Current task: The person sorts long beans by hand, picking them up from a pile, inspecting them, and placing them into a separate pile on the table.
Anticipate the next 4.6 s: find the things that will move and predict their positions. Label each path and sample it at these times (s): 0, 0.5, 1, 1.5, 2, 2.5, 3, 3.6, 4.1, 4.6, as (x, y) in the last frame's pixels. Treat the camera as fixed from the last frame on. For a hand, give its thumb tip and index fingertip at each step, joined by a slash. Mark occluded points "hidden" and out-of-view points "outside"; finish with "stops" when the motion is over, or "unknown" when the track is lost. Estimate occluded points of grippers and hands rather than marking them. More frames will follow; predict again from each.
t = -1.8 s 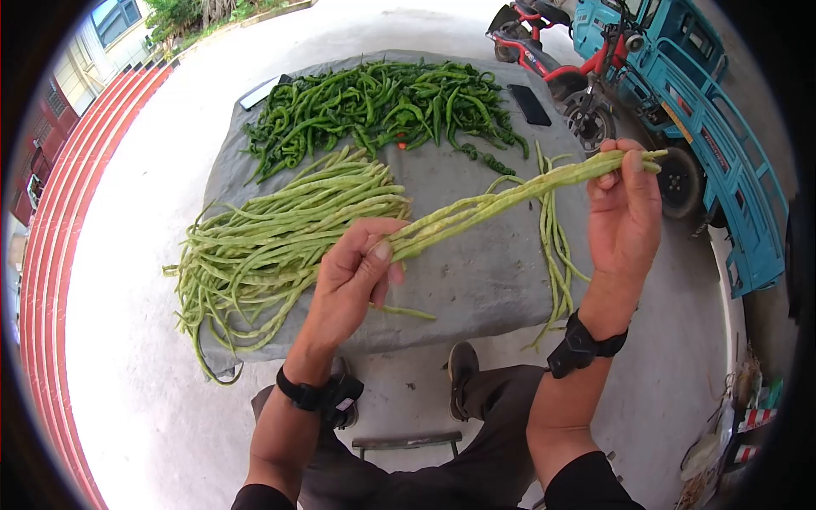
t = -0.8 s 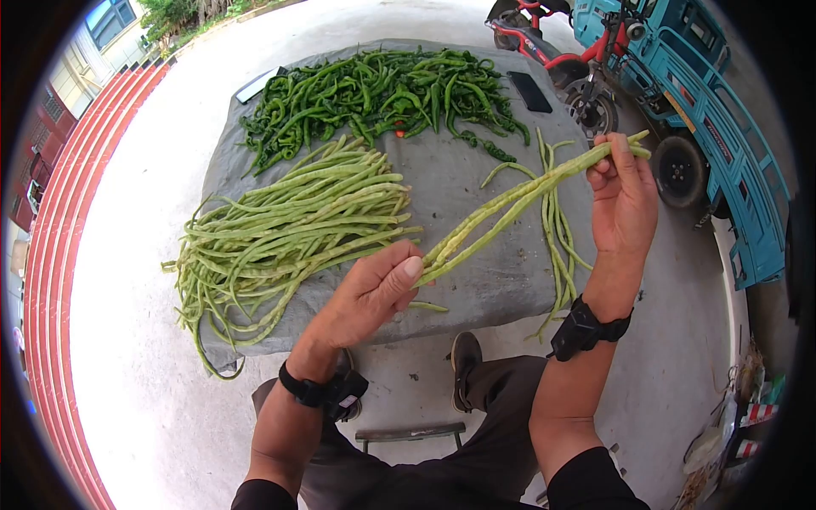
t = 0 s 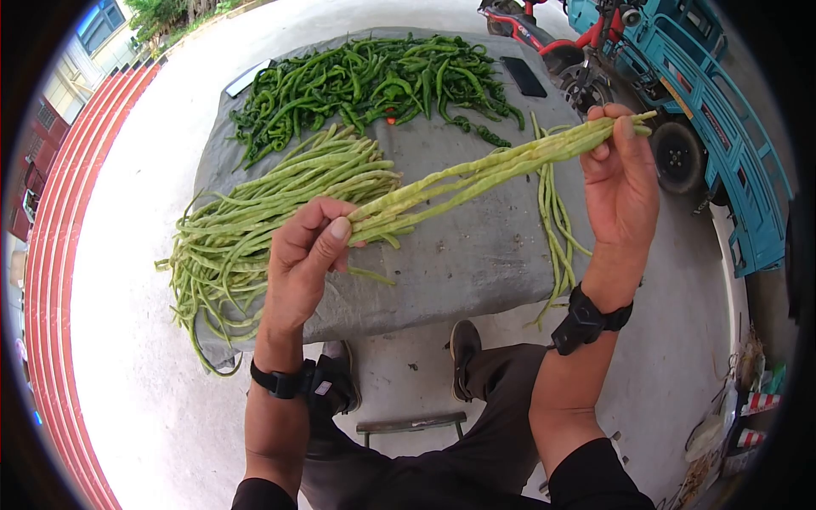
bunch of pale green long beans: (485, 173) (490, 178) (488, 173) (483, 177) (487, 183) (489, 189) (488, 191) (494, 192) (485, 191) (492, 199)
left hand: (345, 219)/(356, 216) (362, 235)/(369, 231) (359, 225)/(373, 212) (360, 229)/(378, 218) (372, 235)/(379, 225) (374, 240)/(376, 231) (373, 242)/(379, 220) (381, 243)/(385, 235) (377, 241)/(381, 237) (397, 252)/(402, 238)

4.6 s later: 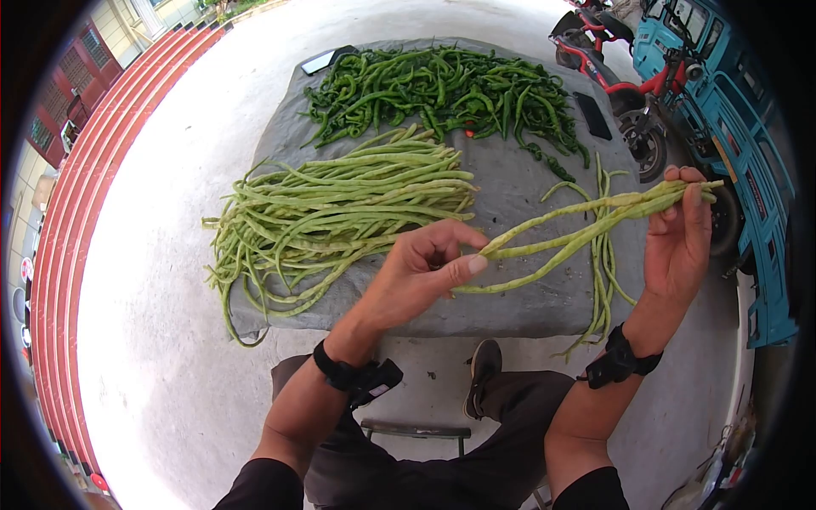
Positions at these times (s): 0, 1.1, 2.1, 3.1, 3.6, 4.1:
left hand: (482, 263)/(484, 250) (484, 271)/(493, 257) (499, 270)/(492, 268) (472, 267)/(474, 252) (456, 252)/(460, 240) (457, 253)/(457, 241)
right hand: (697, 194)/(684, 165) (698, 192)/(682, 161) (691, 189)/(678, 160) (693, 190)/(684, 170) (693, 199)/(684, 178) (702, 218)/(690, 190)

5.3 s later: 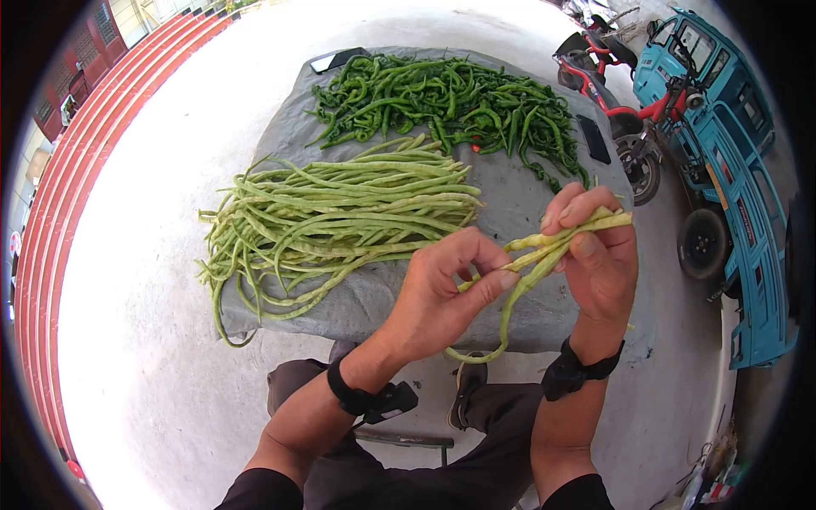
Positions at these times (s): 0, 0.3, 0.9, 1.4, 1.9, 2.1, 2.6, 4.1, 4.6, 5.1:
bunch of pale green long beans: (523, 263) (524, 262) (528, 261) (524, 258) (535, 257) (535, 257) (537, 260) (540, 286) (498, 240) (343, 213)
left hand: (510, 279)/(501, 274) (513, 278)/(502, 276) (511, 275)/(504, 275) (509, 273)/(499, 264) (509, 279)/(501, 273) (507, 280)/(501, 277) (507, 281)/(504, 279) (528, 327)/(530, 307) (440, 266)/(437, 244) (273, 244)/(263, 215)

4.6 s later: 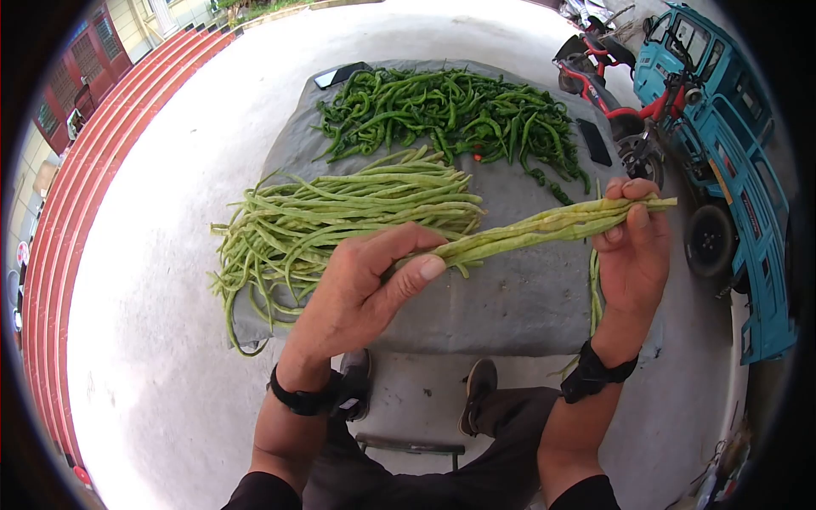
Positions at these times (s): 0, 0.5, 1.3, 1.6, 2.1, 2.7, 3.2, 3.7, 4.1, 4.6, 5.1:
bunch of pale green long beans: (491, 242) (347, 222) (348, 198) (361, 204) (356, 189) (400, 179) hidden hidden hidden hidden hidden
yellowish green long bean: hidden hidden (600, 270) (600, 270) (600, 270) (600, 270) (600, 270) (600, 270) (605, 273) (644, 252) (639, 233)
left hand: (440, 270)/(437, 250) (284, 252)/(274, 226) (267, 195)/(286, 181) (292, 209)/(307, 195) (275, 210)/(294, 186) (359, 193)/(368, 183) (417, 205)/(422, 198) (410, 206)/(415, 200) (411, 207)/(416, 202) (416, 212)/(423, 206) (484, 266)/(490, 261)
right hand: (638, 210)/(631, 187) (512, 204)/(507, 182) (440, 198)/(443, 192) (453, 200)/(457, 194) (455, 189)/(455, 182) (557, 220)/(562, 210) (596, 258)/(608, 252) (589, 267)/(605, 260) (602, 264)/(607, 260) (640, 239)/(644, 233) (632, 206)/(632, 192)

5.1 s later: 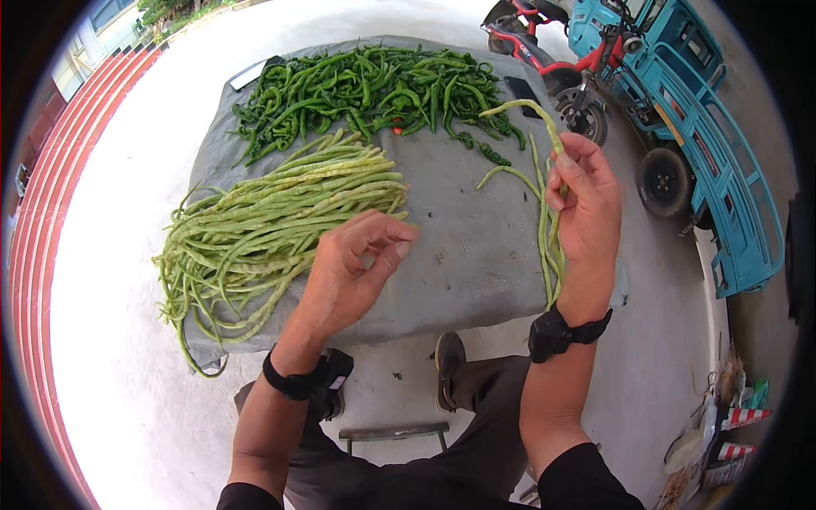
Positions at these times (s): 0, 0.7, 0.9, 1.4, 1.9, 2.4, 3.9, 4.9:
yellowish green long bean: (561, 185) (240, 232) (244, 229) (299, 183) (343, 192) (331, 206) (383, 257) (416, 272)
left hand: (404, 246)/(410, 240) (326, 196)/(361, 193) (316, 192)/(350, 185) (198, 179)/(218, 172) (196, 193)/(215, 187) (173, 203)/(191, 198) (357, 227)/(354, 196) (376, 200)/(393, 216)
right hand: (565, 155)/(564, 140) (441, 246)/(435, 223) (443, 245)/(440, 225) (483, 213)/(476, 210) (514, 198)/(510, 193) (501, 207)/(493, 197) (498, 200)/(488, 205) (568, 198)/(568, 199)

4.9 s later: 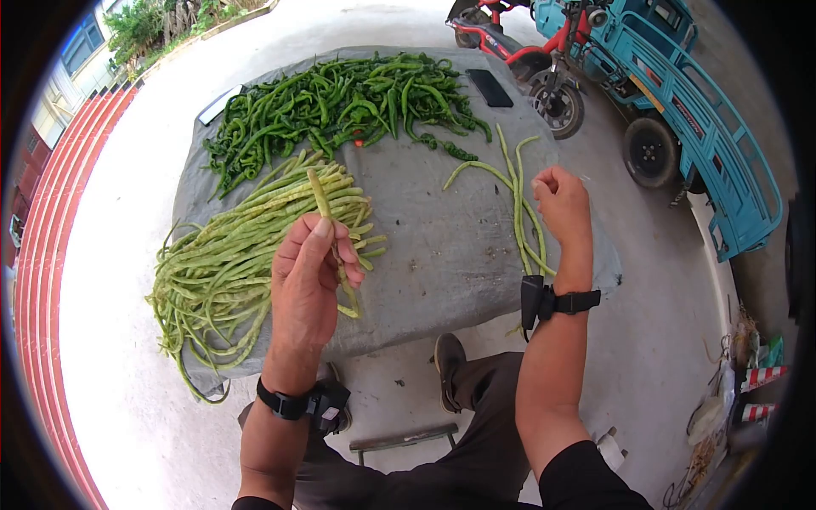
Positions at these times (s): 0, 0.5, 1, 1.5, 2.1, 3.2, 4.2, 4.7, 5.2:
yellowish green long bean: (349, 291) (353, 290) (356, 293) (361, 292) (363, 295) (307, 293) (307, 296) (310, 296) (307, 302)
light green long bean: (519, 229) (519, 229) (523, 224) (521, 197) (480, 202) (307, 313) (329, 344) (335, 348) (329, 353)
left hand: (319, 222)/(339, 234) (334, 228)/(353, 240) (338, 231)/(361, 243) (344, 233)/(366, 245) (346, 234)/(368, 249) (268, 223)/(288, 225) (260, 221)/(283, 219) (257, 220)/(281, 221) (266, 220)/(292, 225)
right hand: (537, 184)/(538, 185) (511, 222)/(525, 219) (523, 205)/(535, 208) (573, 138)/(570, 129) (528, 144)/(523, 134) (356, 356)/(347, 350) (360, 330)/(353, 308) (510, 217)/(523, 212) (521, 248)/(531, 235)

